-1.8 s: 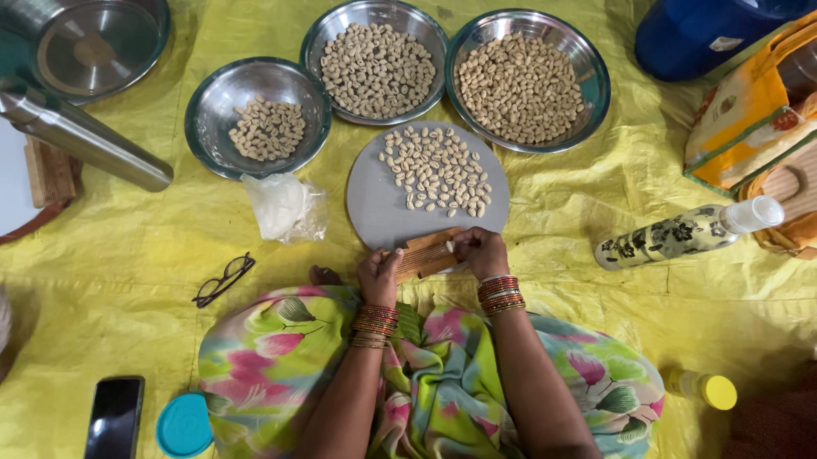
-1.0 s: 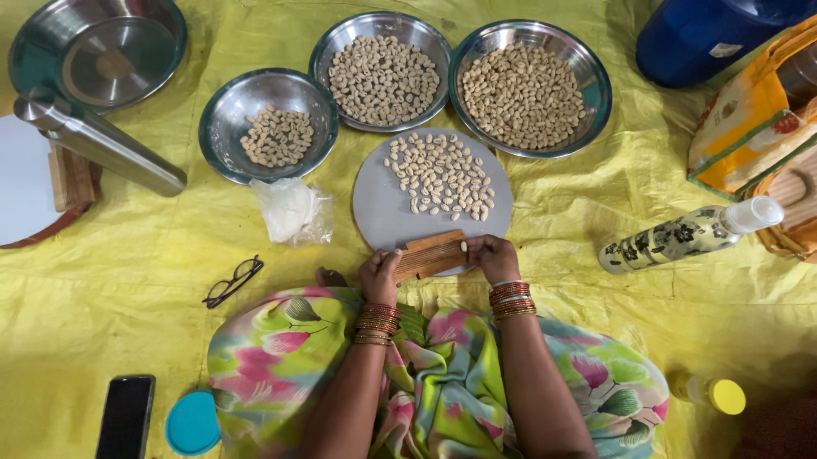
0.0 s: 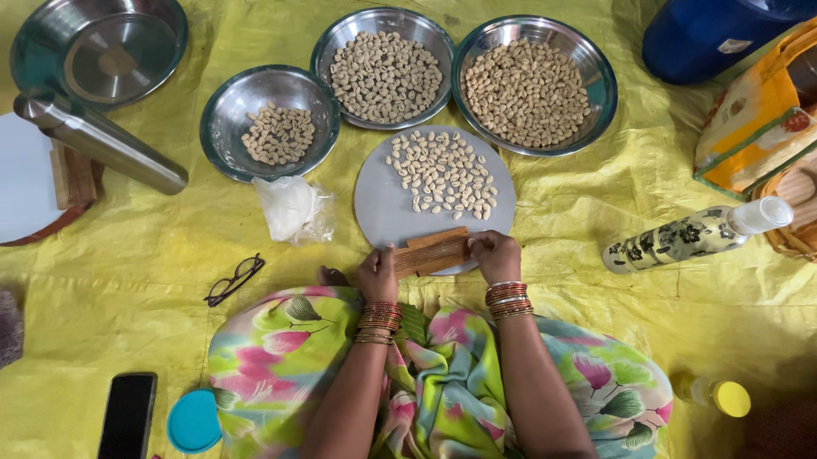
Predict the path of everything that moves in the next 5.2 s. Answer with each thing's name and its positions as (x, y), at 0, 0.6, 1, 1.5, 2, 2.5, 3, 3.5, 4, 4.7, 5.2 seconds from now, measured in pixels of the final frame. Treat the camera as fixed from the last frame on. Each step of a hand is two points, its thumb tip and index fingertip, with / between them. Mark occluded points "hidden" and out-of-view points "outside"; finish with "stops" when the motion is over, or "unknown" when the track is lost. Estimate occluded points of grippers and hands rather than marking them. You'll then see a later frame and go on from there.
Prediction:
small dough piece: hidden hidden hidden hidden hidden (474, 225) (482, 221) (484, 229) (475, 233) (451, 249) (440, 256)
lump of pale dough: hidden hidden (404, 251) (415, 255) (422, 273) (420, 263) hidden hidden hidden hidden hidden
left hand: (390, 246)/(391, 266) (387, 260)/(373, 251) (404, 247)/(411, 234) (415, 254)/(427, 246) (419, 256)/(432, 265) (421, 261)/(420, 253) (381, 246)/(377, 246) (393, 255)/(377, 250) (396, 252)/(377, 254) (403, 250)/(390, 271) (404, 250)/(387, 271)
right hand: (474, 245)/(473, 238) (466, 233)/(457, 224) (423, 265)/(413, 241) (429, 265)/(419, 252) (436, 262)/(427, 252) (481, 231)/(477, 218) (485, 225)/(483, 221) (486, 227)/(482, 223) (483, 231)/(478, 228) (456, 249)/(451, 244) (446, 257)/(443, 251)

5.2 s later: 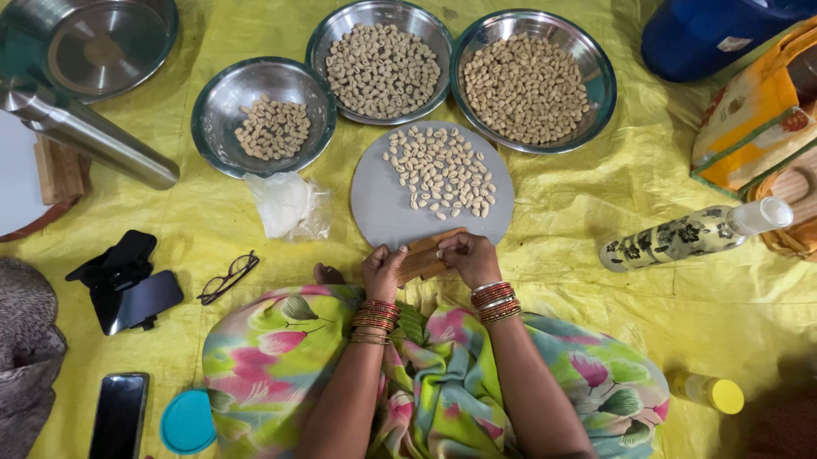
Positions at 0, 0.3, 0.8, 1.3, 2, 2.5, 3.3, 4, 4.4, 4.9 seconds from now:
ridged wooden board: (425, 256) (426, 256) (431, 256) (432, 256) (432, 255) (438, 252) (440, 248) (443, 242) stops
small dough piece: (439, 254) (442, 251) (450, 248) (459, 248) (454, 245) hidden hidden hidden hidden hidden
lump of pale dough: hidden hidden hidden hidden hidden hidden (391, 254) (418, 252) (424, 267) (423, 261)
left hand: (402, 248)/(386, 268) (400, 249)/(383, 269) (401, 249)/(384, 269) (402, 249)/(386, 268) (397, 248)/(384, 267) (391, 249)/(382, 257) (405, 248)/(400, 239) (420, 250)/(429, 246) (421, 254)/(433, 267) (424, 252)/(432, 254)
right hand: (445, 255)/(442, 249) (449, 253)/(446, 246) (459, 249)/(456, 244) (466, 249)/(470, 248) (457, 244)/(464, 244) (482, 231)/(476, 227) (489, 223)/(482, 220) (430, 262)/(422, 247) (438, 263)/(430, 255) (440, 255)/(431, 250)

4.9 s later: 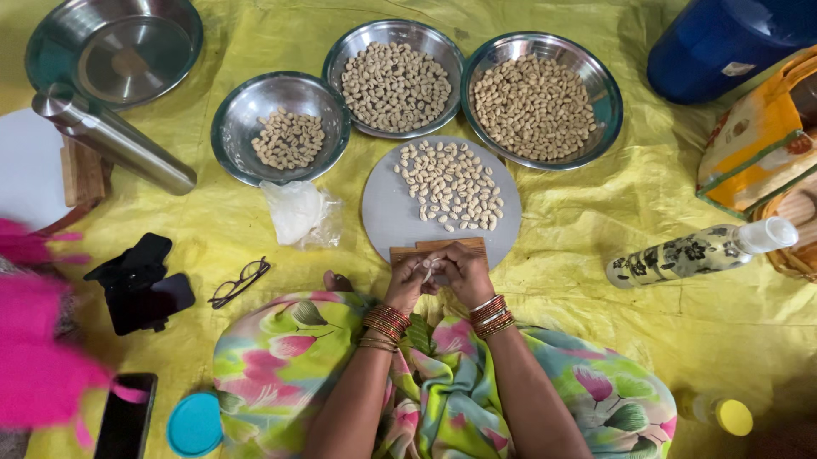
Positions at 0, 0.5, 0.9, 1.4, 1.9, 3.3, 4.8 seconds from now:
small dough piece: hidden (436, 263) (433, 261) (467, 237) (473, 240) (468, 248) (456, 258)
left hand: (428, 262)/(435, 264) (428, 265)/(429, 271) (424, 264)/(427, 270) (422, 265)/(419, 255) (419, 279)/(420, 265) (415, 256)/(416, 264) (411, 256)/(414, 267)
right hand: (443, 264)/(434, 259) (443, 261)/(434, 251) (439, 262)/(433, 254) (471, 238)/(471, 233) (475, 237)/(471, 235) (468, 248)/(467, 244) (460, 259)/(460, 253)

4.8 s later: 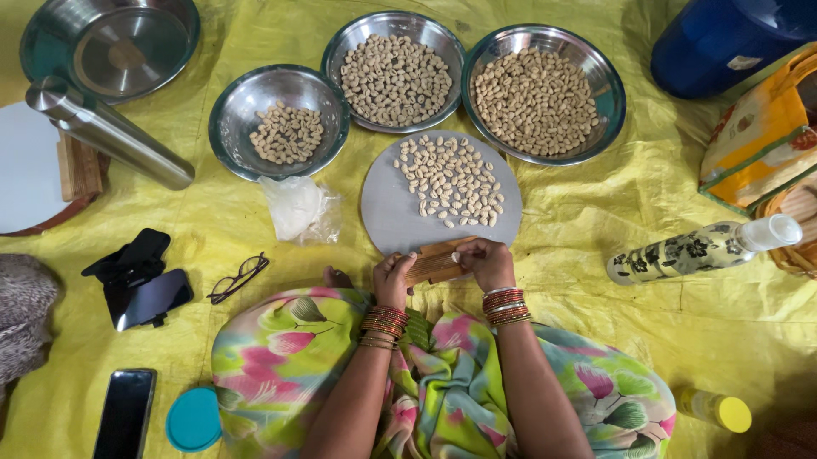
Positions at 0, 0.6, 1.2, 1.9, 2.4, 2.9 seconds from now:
small dough piece: (456, 256) (463, 256) (469, 254) (478, 255) hidden hidden
left hand: (411, 254)/(414, 265) (411, 254)/(413, 266) (409, 255)/(412, 266) (400, 251)/(392, 273) (399, 253)/(391, 270) (395, 267)/(387, 253)
right hand: (460, 257)/(460, 251) (471, 255)/(469, 250) (477, 254)/(478, 253) (490, 250)/(481, 249) (488, 248)/(485, 244) (487, 235)/(477, 222)

